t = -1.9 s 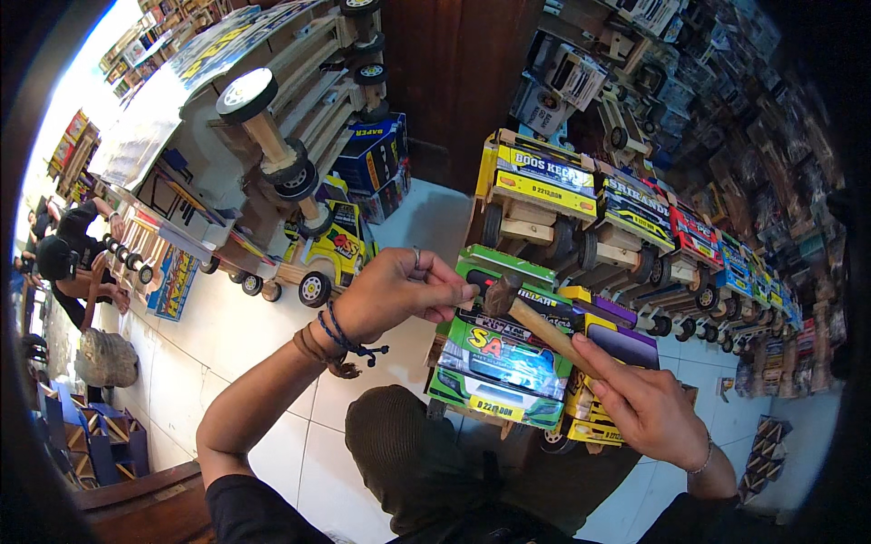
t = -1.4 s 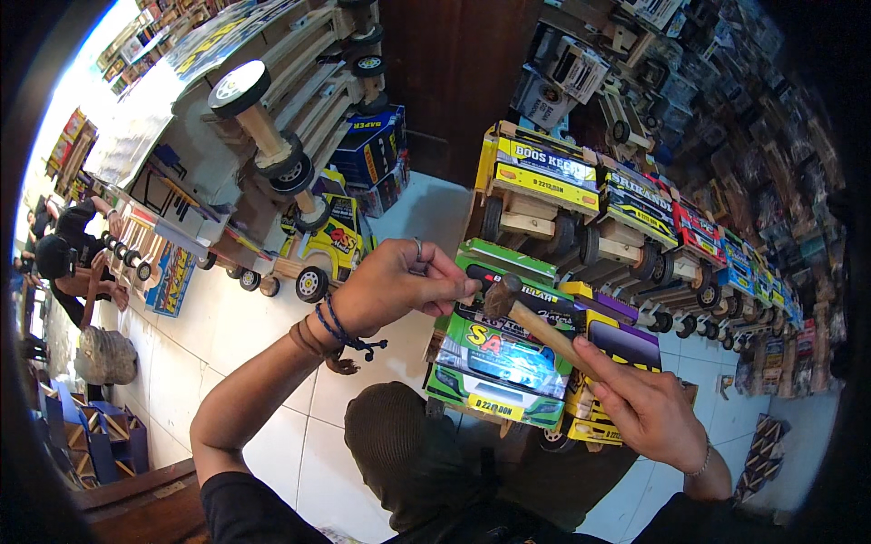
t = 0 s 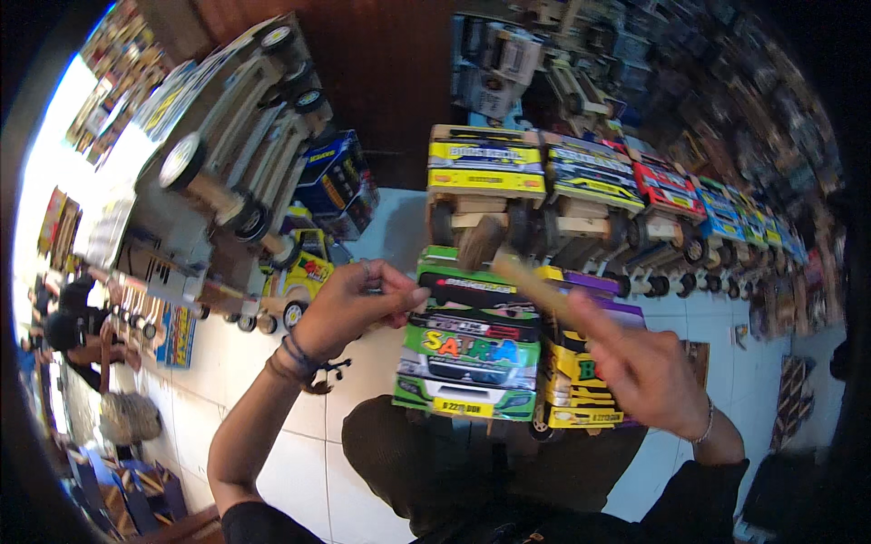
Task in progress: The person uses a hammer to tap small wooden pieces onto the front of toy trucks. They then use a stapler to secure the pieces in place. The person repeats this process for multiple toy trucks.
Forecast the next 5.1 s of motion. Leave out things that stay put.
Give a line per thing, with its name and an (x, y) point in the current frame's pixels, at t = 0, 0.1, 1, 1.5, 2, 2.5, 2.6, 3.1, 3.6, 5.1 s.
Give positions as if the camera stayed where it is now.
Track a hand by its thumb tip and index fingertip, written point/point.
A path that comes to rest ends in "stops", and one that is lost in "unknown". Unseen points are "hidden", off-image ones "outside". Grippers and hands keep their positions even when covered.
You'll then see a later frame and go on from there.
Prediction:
wooden-handled hammer: (551, 299) (667, 256) (653, 357) (661, 396) (663, 403) (652, 373) (646, 366) (642, 352) (674, 399) (657, 400)
left hand: (417, 296)/(409, 297) (409, 296)/(404, 292) outside/(658, 421) (678, 526)/(712, 448) (661, 541)/(726, 469) (646, 534)/(730, 493) outside/(728, 530) (695, 481)/(676, 503) (617, 539)/(637, 507) (574, 539)/(589, 517)
right hand: (598, 359)/(582, 295) (664, 337)/(687, 256) (644, 349)/(651, 348) (660, 357)/(659, 365) (668, 360)/(661, 361) (649, 362)/(652, 359) (642, 354)/(647, 354) (630, 341)/(633, 347) (672, 366)/(666, 366) (653, 369)/(650, 370)

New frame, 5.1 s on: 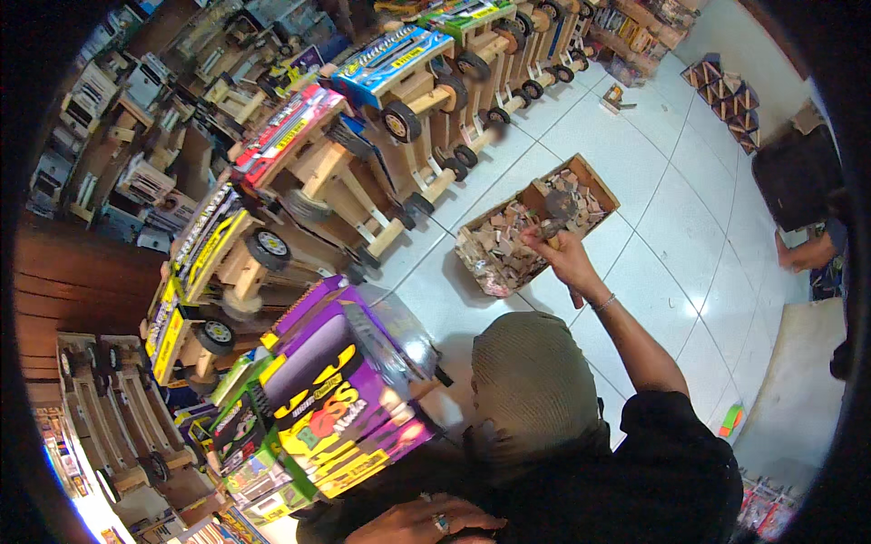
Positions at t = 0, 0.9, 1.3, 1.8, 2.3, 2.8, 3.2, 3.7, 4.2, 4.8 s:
wooden-handled hammer: (563, 261) (592, 243) (591, 241) (590, 244) (590, 245) (598, 241) (584, 226) (557, 177) (552, 180) (341, 353)
small wooden piece: hidden hidden hidden hidden hidden (526, 240) (542, 243) (225, 432) (272, 414) (274, 420)
left hand: outside/(492, 520) (534, 259)/(525, 239) (530, 257)/(528, 249) (514, 244)/(509, 241) (520, 246)/(514, 232) (528, 246)/(524, 234) (543, 259)/(532, 243) (217, 428)/(220, 413) (264, 412)/(276, 391) (271, 420)/(282, 397)
right hand: (527, 241)/(529, 240) (566, 212)/(560, 194) (564, 212)/(559, 194) (566, 211)/(560, 195) (566, 211)/(560, 195) (566, 223)/(560, 208) (544, 244)/(534, 232) (536, 62)/(489, 80) (545, 173)/(531, 152) (413, 400)/(357, 343)

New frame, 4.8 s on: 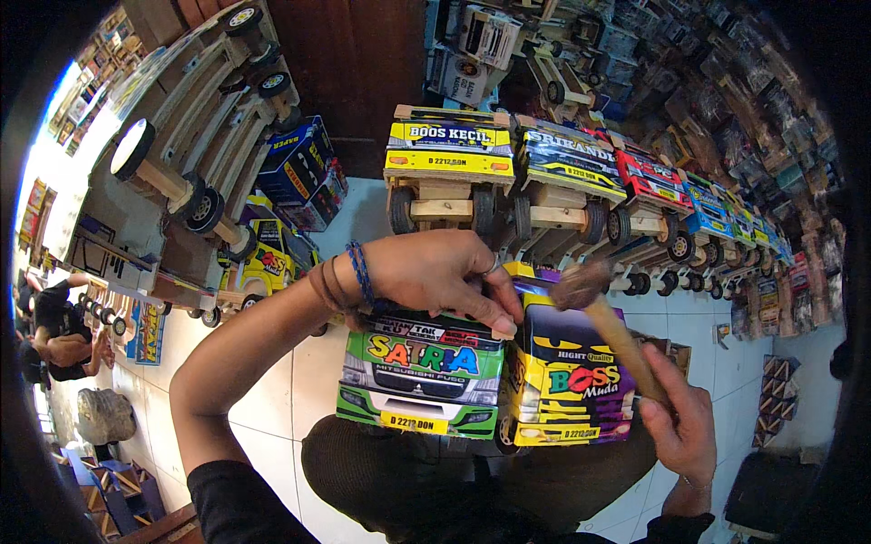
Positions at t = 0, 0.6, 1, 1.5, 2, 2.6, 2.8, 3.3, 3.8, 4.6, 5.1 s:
wooden-handled hammer: (619, 343) (562, 352) (551, 355) (553, 359) (553, 350) (558, 349) (545, 366) (548, 355) (725, 387) (664, 370) (704, 331)
small wooden piece: (502, 333) (504, 333) hidden hidden hidden (503, 330) (496, 328) (478, 322) (459, 315) hidden hidden
left hand: (510, 333)/(511, 321) (482, 318)/(506, 318) (483, 320)/(504, 314) (488, 322)/(510, 315) (507, 330)/(502, 320) (501, 321)/(505, 315) (490, 320)/(508, 316) (477, 318)/(499, 311) (474, 305)/(484, 286) (503, 282)/(500, 263) (679, 365)/(677, 324)
right hand: (648, 406)/(652, 349) (609, 411)/(596, 360) (602, 411)/(587, 354) (607, 419)/(587, 367) (605, 418)/(585, 365) (608, 411)/(590, 357) (608, 416)/(585, 366) (611, 409)/(597, 356) (741, 348)/(724, 344) (649, 368)/(652, 372) (688, 355)/(675, 349)

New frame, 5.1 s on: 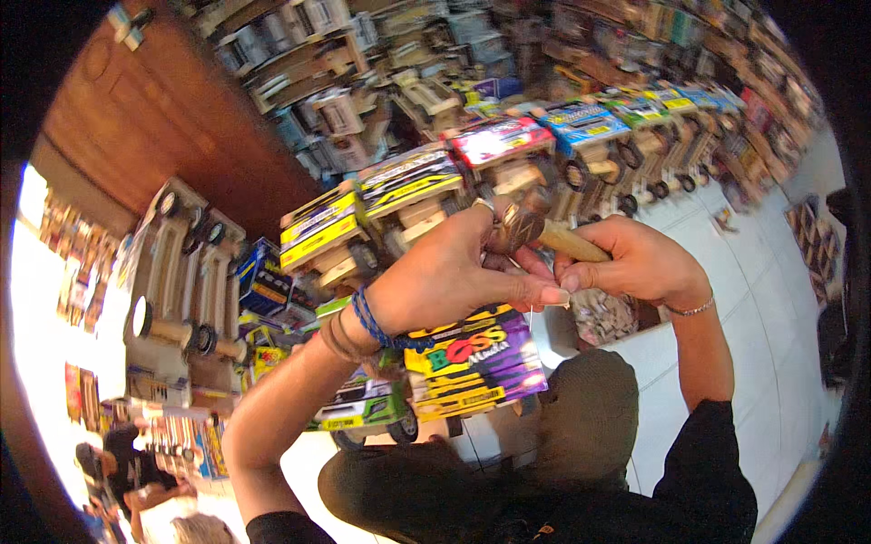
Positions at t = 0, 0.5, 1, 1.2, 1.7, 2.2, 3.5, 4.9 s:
wooden-handled hammer: (577, 246) (602, 239) (668, 253) (651, 248) (647, 238) (565, 315) (561, 338) (692, 294)
small wooden piece: (561, 299) (401, 329) (413, 341) (413, 342) (410, 342) (412, 346) (412, 346) (402, 345)
left hand: (545, 297)/(539, 258) (410, 321)/(410, 317) (414, 330)/(413, 327) (416, 331)/(417, 328) (422, 335)/(420, 330) (421, 337)/(419, 333) (422, 336)/(422, 332) (389, 342)/(390, 320)
right hand: (558, 281)/(561, 281) (585, 229)/(570, 244) (681, 210)/(668, 182) (659, 228)/(650, 198) (631, 287)/(635, 236) (593, 354)/(582, 310) (597, 373)/(547, 339) (676, 287)/(683, 291)

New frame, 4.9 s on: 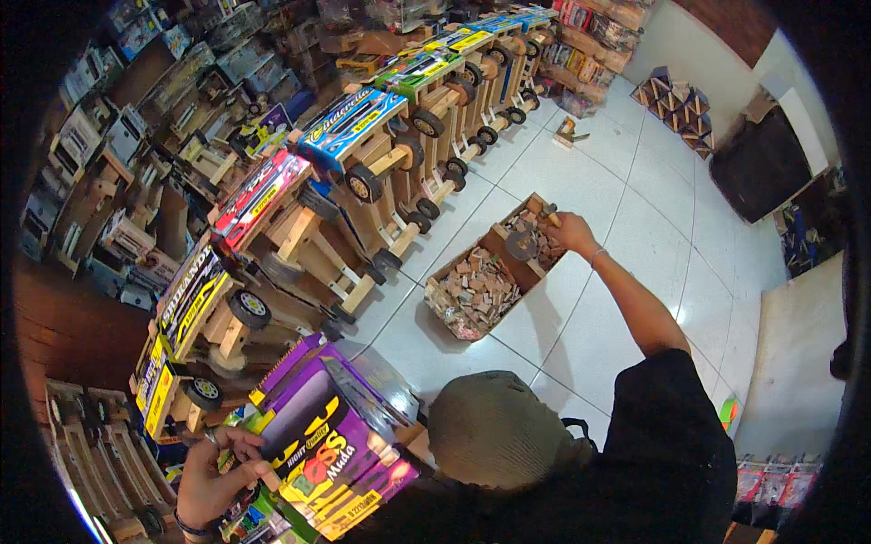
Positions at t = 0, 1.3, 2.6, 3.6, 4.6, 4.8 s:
wooden-handled hammer: (563, 226) (545, 234) (496, 284) (542, 294) (528, 289) (528, 287)
left hand: (266, 469)/(255, 446) (250, 447)/(251, 436) (253, 449)/(245, 425) (261, 452)/(253, 423) stops
right hand: (543, 227)/(553, 227) (529, 232)/(534, 227) (482, 292)/(495, 288) (492, 280)/(493, 281) (486, 294)/(495, 283) (491, 290)/(497, 285)

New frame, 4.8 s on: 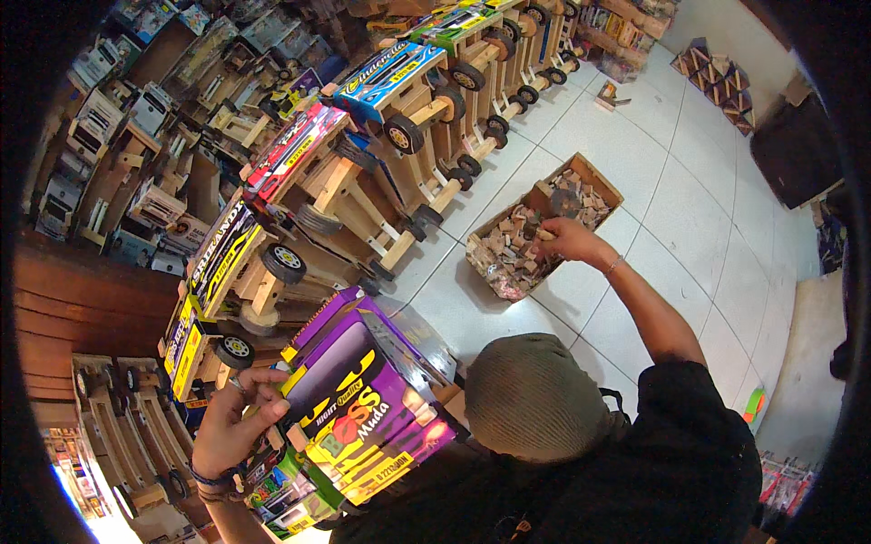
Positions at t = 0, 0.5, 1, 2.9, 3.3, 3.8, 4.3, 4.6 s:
wooden-handled hammer: (572, 248) (587, 244) (580, 258) (591, 282) (589, 283) (589, 284) (586, 282) (587, 269)
small wooden piece: hidden hidden hidden hidden hidden hidden (540, 255) (546, 237)
left hand: (285, 406)/(281, 377) (283, 404)/(280, 368) (283, 386)/(274, 355) (505, 272)/(500, 264) (531, 265)/(531, 259) (543, 261)/(538, 252) (540, 263)/(539, 259) (545, 245)/(549, 234)
right hand: (534, 249)/(540, 244) (548, 238)/(546, 236) (540, 242)/(536, 239) (565, 277)/(560, 257) (573, 281)/(571, 251) (574, 285)/(573, 253) (572, 278)/(569, 258) (560, 242)/(562, 259)

